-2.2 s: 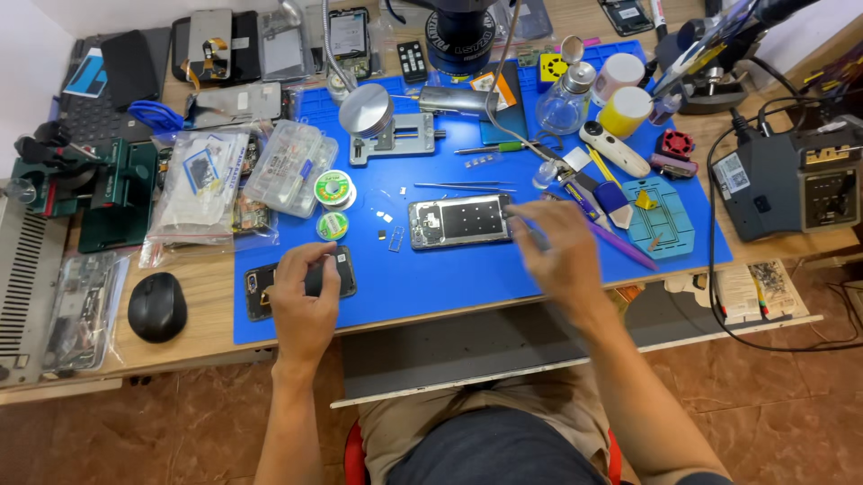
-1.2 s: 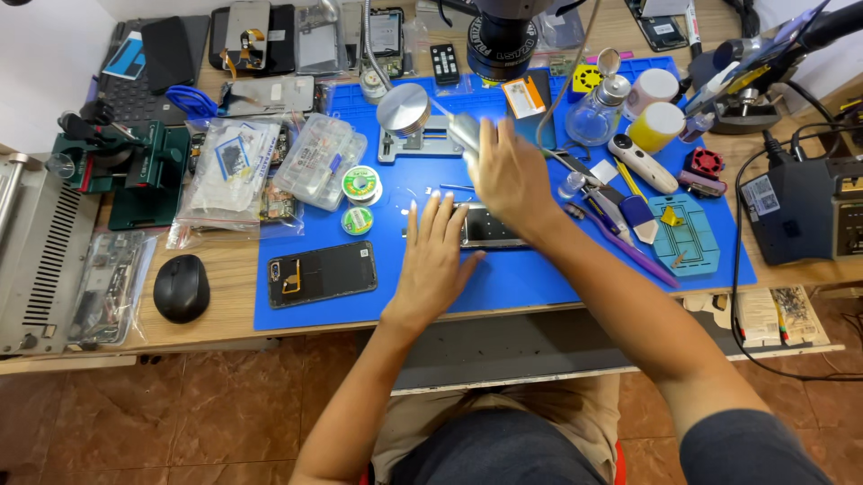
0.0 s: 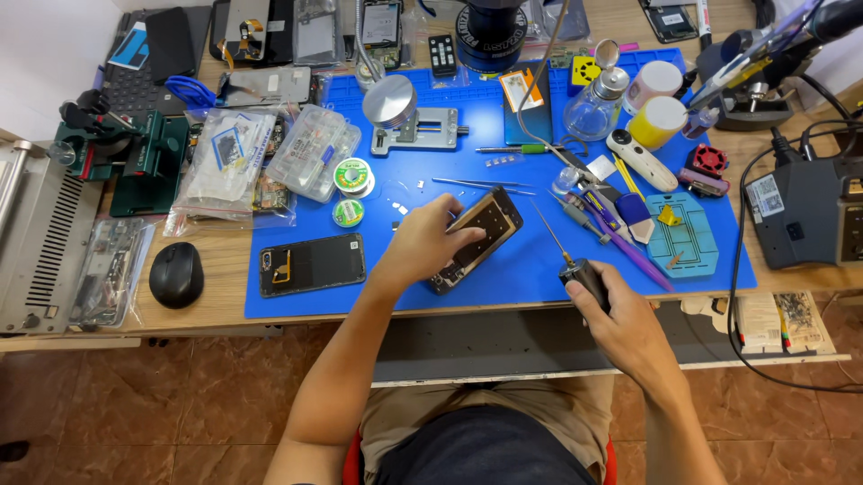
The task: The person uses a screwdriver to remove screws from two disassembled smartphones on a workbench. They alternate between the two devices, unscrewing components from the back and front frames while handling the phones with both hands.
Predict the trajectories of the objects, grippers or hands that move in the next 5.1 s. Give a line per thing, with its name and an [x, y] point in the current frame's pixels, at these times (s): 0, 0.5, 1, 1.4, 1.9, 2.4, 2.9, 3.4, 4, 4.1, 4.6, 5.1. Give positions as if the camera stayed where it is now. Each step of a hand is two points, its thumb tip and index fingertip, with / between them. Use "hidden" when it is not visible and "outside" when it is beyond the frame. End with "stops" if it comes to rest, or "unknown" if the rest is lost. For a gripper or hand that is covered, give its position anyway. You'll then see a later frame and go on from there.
opened smartphone frame with silver border: [476, 240] [448, 248] [443, 252] stops
dark gray electric screwdriver with long thin bit: [587, 284] [566, 278] [561, 275] [563, 275] [564, 278] [562, 281] [561, 283] [558, 282] [556, 287] [556, 286] [551, 291] [549, 292]
left hand: [486, 246]/[464, 226] [448, 252]/[457, 215] [448, 253]/[454, 214] [449, 251]/[455, 213] [447, 249]/[455, 214] [447, 250]/[455, 215] [448, 251]/[455, 216] [445, 248]/[452, 215] stops
right hand: [571, 292]/[578, 281] [551, 294]/[570, 268] [552, 295]/[569, 264] [552, 295]/[568, 264] [554, 300]/[567, 266] [552, 303]/[564, 268] [553, 305]/[562, 269] [548, 306]/[560, 269] [545, 310]/[555, 274] [546, 309]/[557, 273] [544, 315]/[551, 279] [548, 320]/[551, 282]

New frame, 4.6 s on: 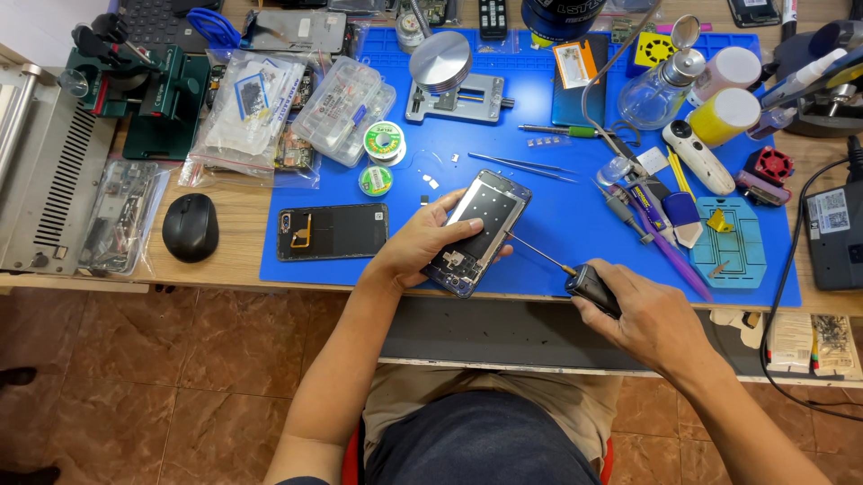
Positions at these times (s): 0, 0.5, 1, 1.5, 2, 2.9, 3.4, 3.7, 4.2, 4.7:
dark gray electric screwdriver with long thin bit: [595, 290] [592, 290] [589, 294] [585, 297] [581, 300] [579, 301] [574, 307] stops
left hand: [488, 230]/[495, 196] [481, 229]/[492, 197] [480, 228]/[491, 197] [479, 227]/[490, 199] [478, 227]/[491, 200] [475, 223]/[488, 199] stops
right hand: [578, 312]/[590, 274] [580, 317]/[588, 277] [577, 320]/[584, 282] [575, 322]/[581, 288] [572, 326]/[576, 292] [568, 326]/[573, 292] [566, 333]/[567, 299] stops

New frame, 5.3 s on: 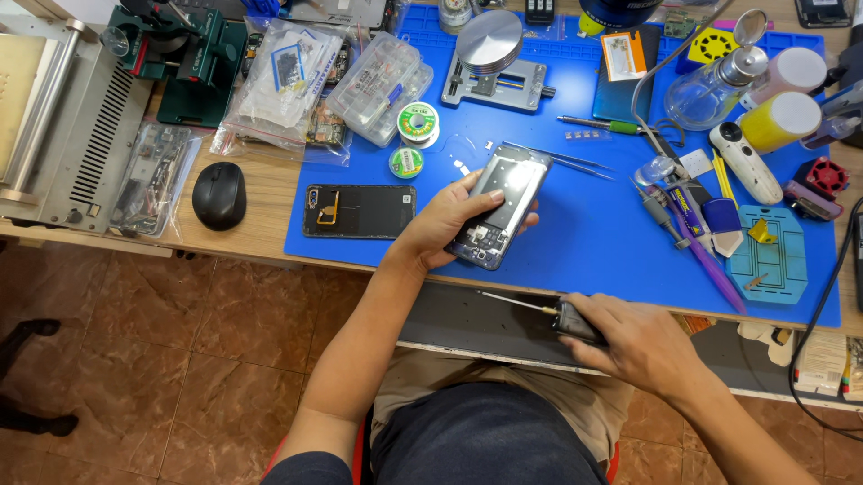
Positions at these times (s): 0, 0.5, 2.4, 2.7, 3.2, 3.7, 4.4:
opened smartphone frame with silver border: [500, 206] [523, 219] [541, 224] [541, 224] [558, 213] [562, 218] [529, 205]
dark gray electric screwdriver with long thin bit: [580, 323] [662, 278] outside [841, 278] [777, 288] [681, 290] [616, 232]
left hand: [506, 202]/[521, 181] [533, 217]/[539, 189] [502, 355]/[545, 335] [536, 336]/[532, 337] [556, 244]/[532, 212] [578, 206]/[567, 201] [548, 197]/[543, 170]
right hand: [569, 351]/[570, 306] [645, 295]/[661, 256] outside [819, 231]/[854, 245] [725, 281]/[776, 277] [665, 298]/[668, 278] [594, 249]/[621, 225]

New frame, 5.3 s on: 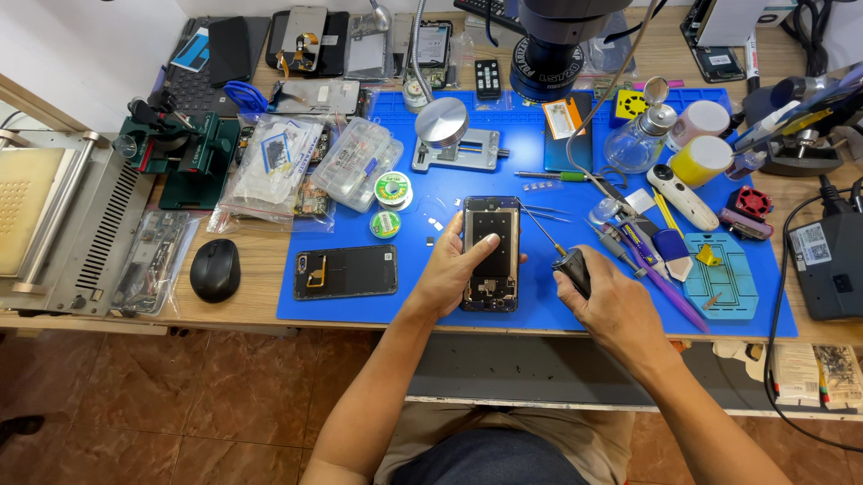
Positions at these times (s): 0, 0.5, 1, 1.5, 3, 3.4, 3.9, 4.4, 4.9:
left hand: [505, 245]/[499, 223] [506, 247]/[500, 223] [504, 245]/[498, 223] [503, 245]/[497, 223] [509, 256]/[510, 215] [493, 235]/[528, 228] [491, 233]/[529, 244] stops

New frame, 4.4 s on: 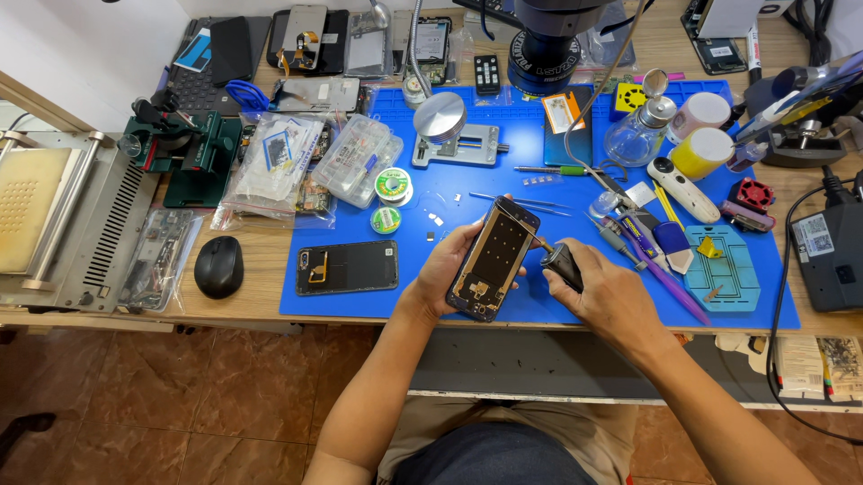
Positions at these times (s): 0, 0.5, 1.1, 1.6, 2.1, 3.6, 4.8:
opened smartphone frame with silver border: [492, 259] [493, 259] [497, 262] [494, 262] [496, 261] [496, 260] [549, 267]
dark gray electric screwdriver with long thin bit: [564, 265] [564, 265] [572, 267] [570, 272] [572, 274] [568, 296] [605, 264]
left hand: [488, 227]/[522, 238] [491, 226]/[524, 235] [496, 230]/[531, 237] [478, 219]/[523, 224] [473, 217]/[520, 223] [471, 209]/[522, 212] [517, 257]/[518, 261]
right hand: [547, 286]/[565, 249] [544, 286]/[564, 250] [555, 287]/[572, 251] [554, 294]/[569, 255] [555, 294]/[572, 256] [551, 320]/[553, 279] [576, 277]/[588, 252]

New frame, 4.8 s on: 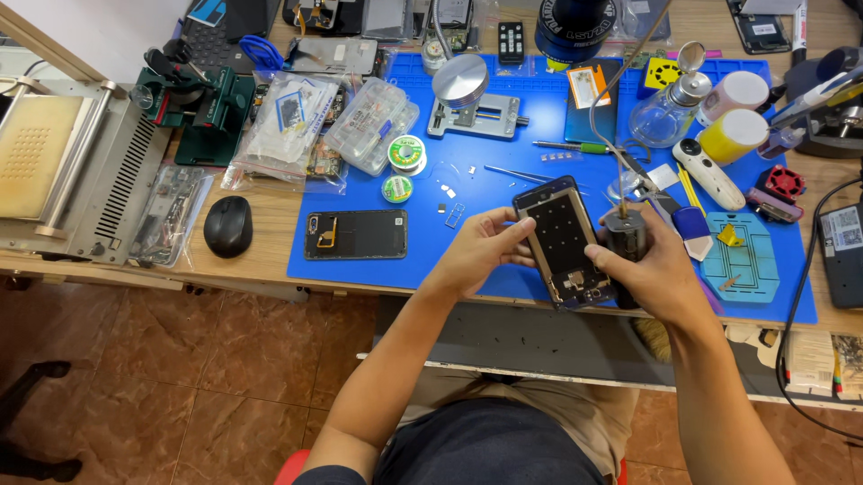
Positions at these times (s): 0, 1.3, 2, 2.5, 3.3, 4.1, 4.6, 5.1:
opened smartphone frame with silver border: [565, 242] [545, 219] stops
black phone back cover with orange flex cable: [356, 234] [356, 234] [356, 234] [356, 234] [353, 232] [480, 212] [477, 209] [466, 212]
dark gray electric screwdriver with long thin bit: [624, 242] [593, 293] [660, 264] [784, 243] [693, 263] [630, 240] [628, 235] [632, 245]
left hand: [533, 230]/[533, 236] [508, 308]/[499, 305] [555, 351]/[539, 372] [530, 357]/[515, 353] [383, 256]/[370, 216] [502, 193]/[515, 179] [500, 190]/[511, 181] [489, 178]/[513, 205]
right hand: [593, 255]/[607, 230] [590, 319]/[580, 284] [652, 218]/[658, 244] [786, 183]/[799, 207] [662, 242]/[688, 237] [608, 263]/[625, 213] [605, 259]/[622, 211] [618, 273]/[618, 224]

